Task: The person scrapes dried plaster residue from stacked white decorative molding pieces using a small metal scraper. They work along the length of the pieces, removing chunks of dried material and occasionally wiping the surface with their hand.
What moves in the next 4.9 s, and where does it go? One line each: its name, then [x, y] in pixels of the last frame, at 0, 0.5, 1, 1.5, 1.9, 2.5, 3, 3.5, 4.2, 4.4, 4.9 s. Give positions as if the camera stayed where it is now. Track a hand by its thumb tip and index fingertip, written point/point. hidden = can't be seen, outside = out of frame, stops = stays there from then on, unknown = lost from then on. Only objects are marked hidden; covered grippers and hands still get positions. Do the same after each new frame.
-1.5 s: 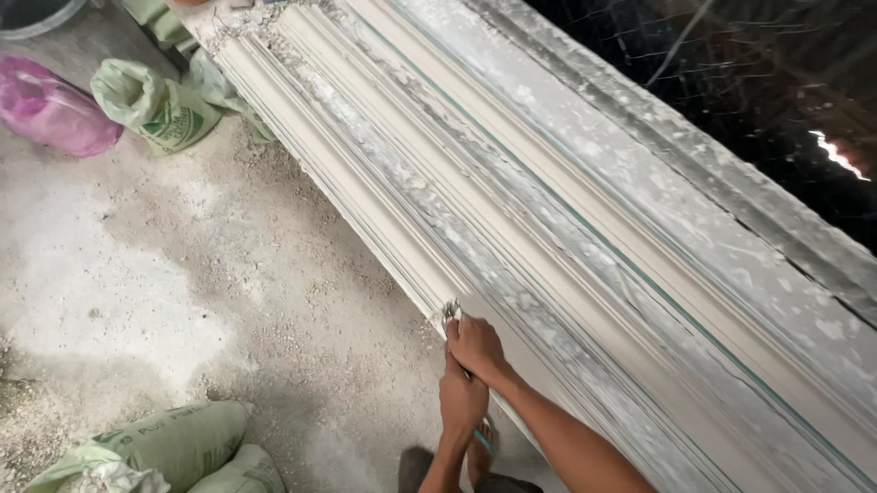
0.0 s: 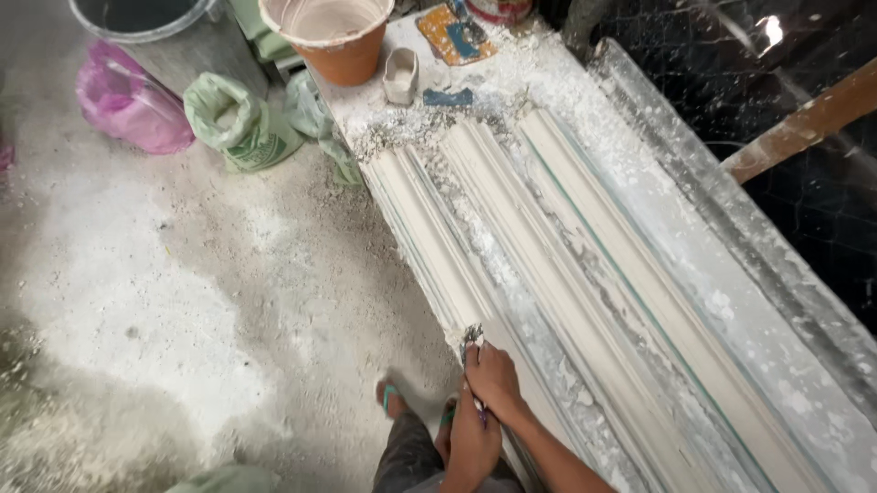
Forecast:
small metal scraper with purple handle: [473, 353] [476, 352] [456, 314] [415, 241] [393, 195] [379, 169] [342, 222] [399, 137] [413, 128] [427, 132] [439, 134]
left hand: [490, 397]/[461, 365] [489, 391]/[467, 359] [462, 363]/[445, 335] [417, 276]/[405, 255] [391, 223]/[379, 206] [378, 194]/[373, 178] [349, 241]/[349, 232] [388, 148]/[390, 148] [406, 138]/[416, 129] [412, 146]/[420, 134] [420, 149]/[428, 135]
right hand: [471, 341]/[478, 371] [473, 341]/[480, 372] [453, 307]/[459, 335] [411, 233]/[417, 258] [391, 190]/[395, 214] [377, 161]/[384, 186] [429, 240]/[428, 238] [472, 140]/[475, 155] [446, 110]/[448, 131] [458, 108]/[450, 123] [457, 80]/[449, 89]

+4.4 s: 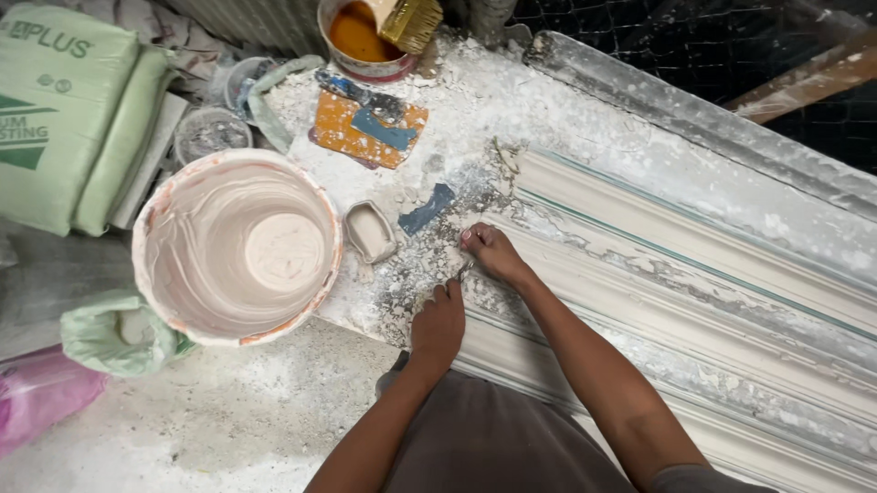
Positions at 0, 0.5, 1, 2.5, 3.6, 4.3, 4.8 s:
small metal scraper with purple handle: [455, 281] [463, 271] [466, 266] [466, 274] [452, 284] [470, 260] [453, 257]
left hand: [455, 308]/[449, 288] [461, 302]/[455, 280] [464, 295]/[461, 286] [463, 297]/[461, 286] [452, 307]/[448, 288] [461, 285]/[459, 276] [448, 288]/[450, 267]
right hand: [464, 234]/[464, 251] [462, 224]/[462, 239] [458, 232]/[455, 247] [464, 231]/[463, 253] [479, 232]/[474, 242] [502, 235]/[498, 226] [509, 237]/[518, 251]

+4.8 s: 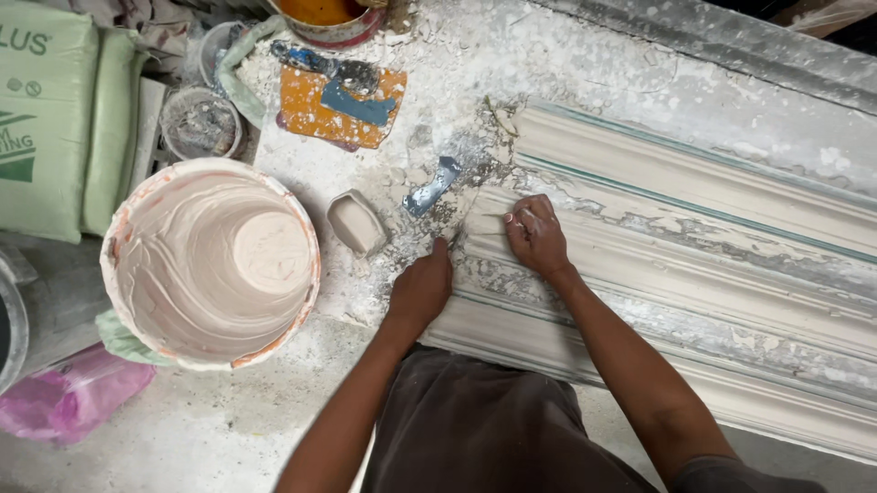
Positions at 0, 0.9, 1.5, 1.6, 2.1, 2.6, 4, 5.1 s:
small metal scraper with purple handle: [448, 242] [390, 62] [459, 258] [460, 255] [466, 246] [450, 230] [471, 237] [444, 252]
left hand: [445, 279]/[446, 252] [382, 110]/[387, 84] [449, 287]/[449, 265] [449, 283]/[448, 257] [458, 275]/[455, 253] [444, 264]/[445, 225] [496, 207]/[488, 211] [440, 262]/[435, 267]
right hand: [509, 213]/[520, 228] [533, 212]/[525, 210] [513, 78]/[508, 81] [453, 155]/[463, 86] [497, 225]/[507, 226] [494, 222]/[508, 228] [502, 210]/[512, 217] [513, 205]/[524, 220]

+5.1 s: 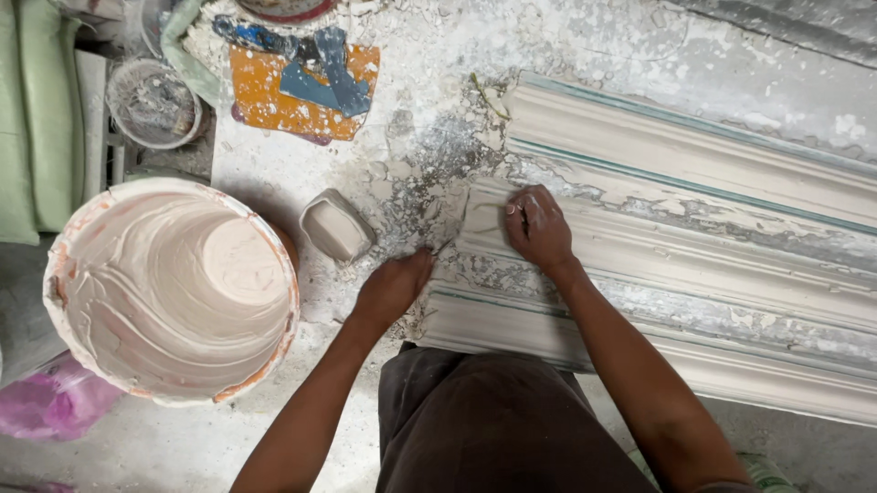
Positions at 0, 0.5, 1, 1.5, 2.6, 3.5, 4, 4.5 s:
small metal scraper with purple handle: [436, 253] [456, 233] [450, 263] [435, 239] [574, 216] [599, 225] [717, 254] outside
left hand: [432, 267]/[426, 269] [446, 258]/[447, 244] [432, 290]/[439, 265] [441, 268]/[436, 260] [558, 233]/[558, 220] [575, 232]/[590, 219] [699, 246]/[715, 244] outside
right hand: [509, 200]/[521, 214] [507, 209]/[497, 195] [511, 218]/[494, 205] [509, 237]/[505, 230] [611, 232]/[594, 215] [761, 321]/[796, 298] [800, 335]/[838, 321] [858, 364]/outside

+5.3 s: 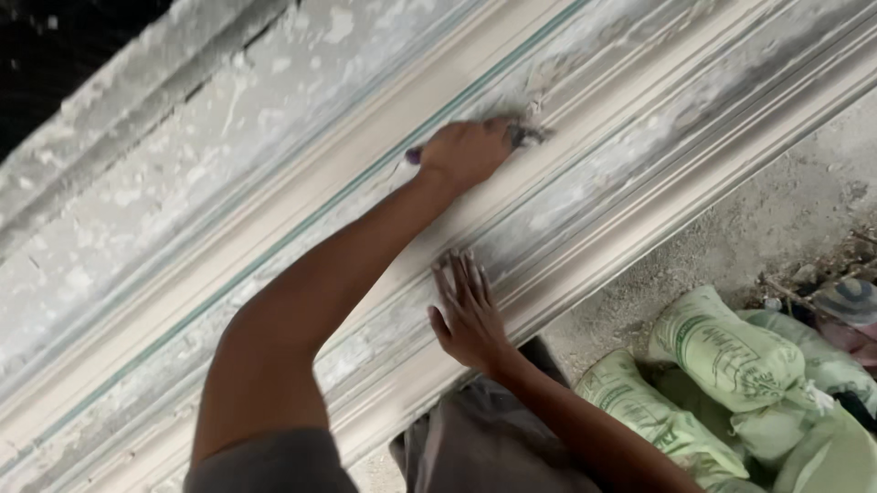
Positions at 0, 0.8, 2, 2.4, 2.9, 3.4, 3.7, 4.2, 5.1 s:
small metal scraper with purple handle: [510, 136] outside outside outside [726, 46] outside outside outside outside
left hand: [485, 144]/[485, 144] outside outside outside [718, 99]/[716, 80] [813, 20]/[812, 4] outside outside outside
right hand: [437, 296]/[448, 256] outside outside outside outside outside outside outside outside

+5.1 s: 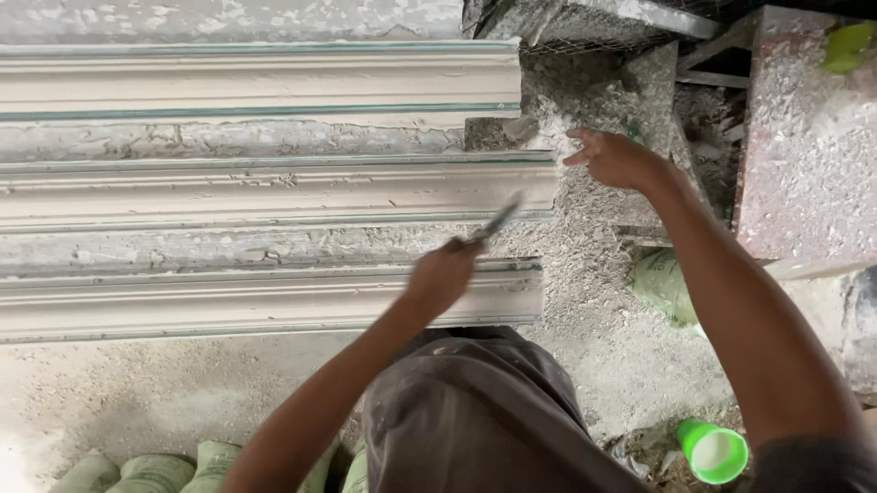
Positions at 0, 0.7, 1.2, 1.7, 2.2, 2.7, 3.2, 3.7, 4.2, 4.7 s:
small metal scraper with purple handle: [491, 226] [319, 250] [317, 218] [260, 216] [88, 221] outside outside outside outside outside
left hand: [473, 263]/[487, 246] [365, 272]/[320, 258] [365, 240]/[360, 235] [287, 234]/[281, 227] [152, 252]/[133, 242] outside outside outside outside outside
right hand: [605, 173]/[572, 143] [307, 234]/[334, 242] [311, 227]/[355, 223] [261, 227]/[306, 224] [97, 231]/[132, 231] outside outside outside outside outside

